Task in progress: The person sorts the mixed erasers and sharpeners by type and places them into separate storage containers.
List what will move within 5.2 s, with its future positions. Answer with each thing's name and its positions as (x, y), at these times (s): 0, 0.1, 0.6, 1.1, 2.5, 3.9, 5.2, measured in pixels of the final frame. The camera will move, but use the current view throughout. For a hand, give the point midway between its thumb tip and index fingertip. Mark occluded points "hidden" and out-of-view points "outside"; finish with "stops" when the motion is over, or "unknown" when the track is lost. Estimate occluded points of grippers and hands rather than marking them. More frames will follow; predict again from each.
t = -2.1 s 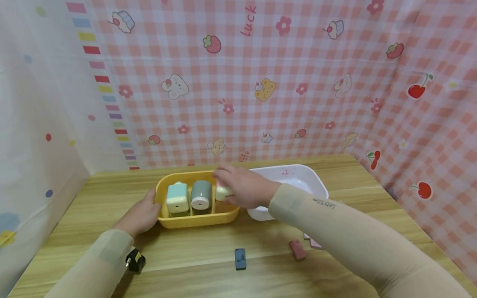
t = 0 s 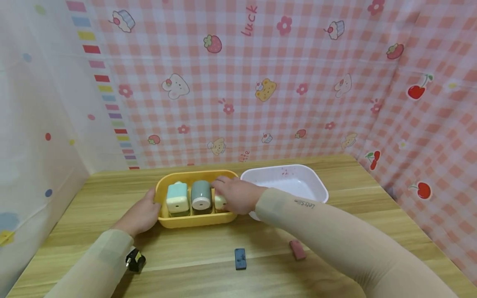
right hand: (214, 194) (214, 194) (214, 195) (214, 195) (214, 195) (227, 182) (307, 174)

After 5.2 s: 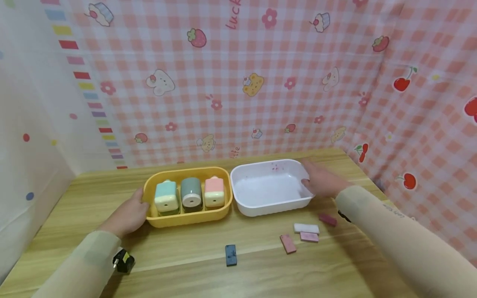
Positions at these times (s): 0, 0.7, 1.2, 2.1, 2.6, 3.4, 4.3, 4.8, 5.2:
dark blue eraser: (231, 255) (231, 255) (231, 255) (231, 255) (231, 257) (232, 258) (238, 223) (242, 186) (247, 173)
left hand: (150, 190) (151, 191) (152, 181) (227, 233) (234, 257) (234, 256) (242, 221) (246, 188) (251, 176)

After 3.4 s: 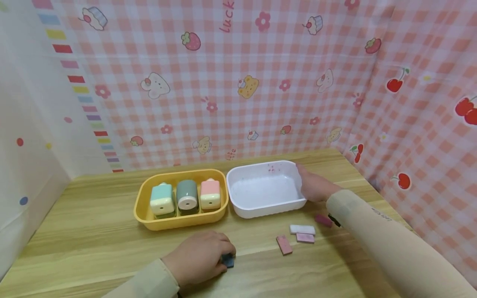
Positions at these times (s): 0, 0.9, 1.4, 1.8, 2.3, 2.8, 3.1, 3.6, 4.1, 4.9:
dark blue eraser: (228, 260) (234, 225) (238, 188) (243, 175) (256, 167) (266, 168) (266, 176) (264, 186) (269, 174) (265, 186)
left hand: (230, 258) (238, 223) (241, 190) (247, 178) (259, 170) (267, 171) (266, 180) (262, 189) (268, 177) (261, 189)

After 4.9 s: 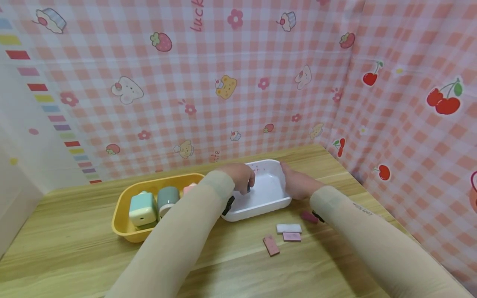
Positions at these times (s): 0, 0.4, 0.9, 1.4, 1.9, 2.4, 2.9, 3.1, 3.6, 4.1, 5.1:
left hand: (246, 190) (245, 191) (245, 191) (248, 185) (247, 194) (238, 212) (234, 213) (234, 216) stops
right hand: (279, 168) (280, 169) (281, 171) (281, 170) (281, 170) (280, 171) (280, 170) (279, 170) (280, 171) (282, 171) (304, 205)

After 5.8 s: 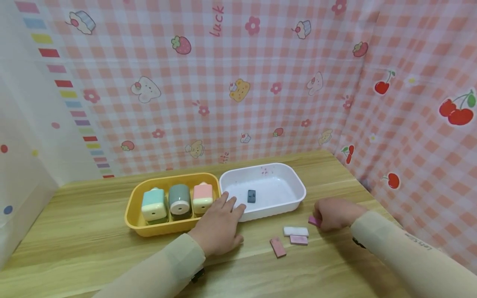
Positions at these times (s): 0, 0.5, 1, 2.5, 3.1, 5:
magenta eraser: (314, 221) (314, 220) (315, 214) (253, 176) hidden (262, 197)
right hand: (317, 222) (313, 220) (313, 213) (251, 178) (249, 185) (260, 192)

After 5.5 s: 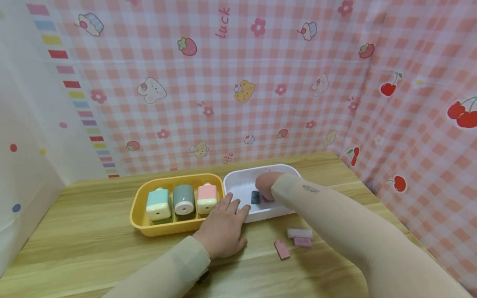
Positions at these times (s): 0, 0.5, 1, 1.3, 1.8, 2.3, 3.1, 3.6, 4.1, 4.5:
right hand: (265, 194) (266, 188) (272, 184) (277, 190) (287, 210) (294, 225) (284, 245) (280, 246) stops

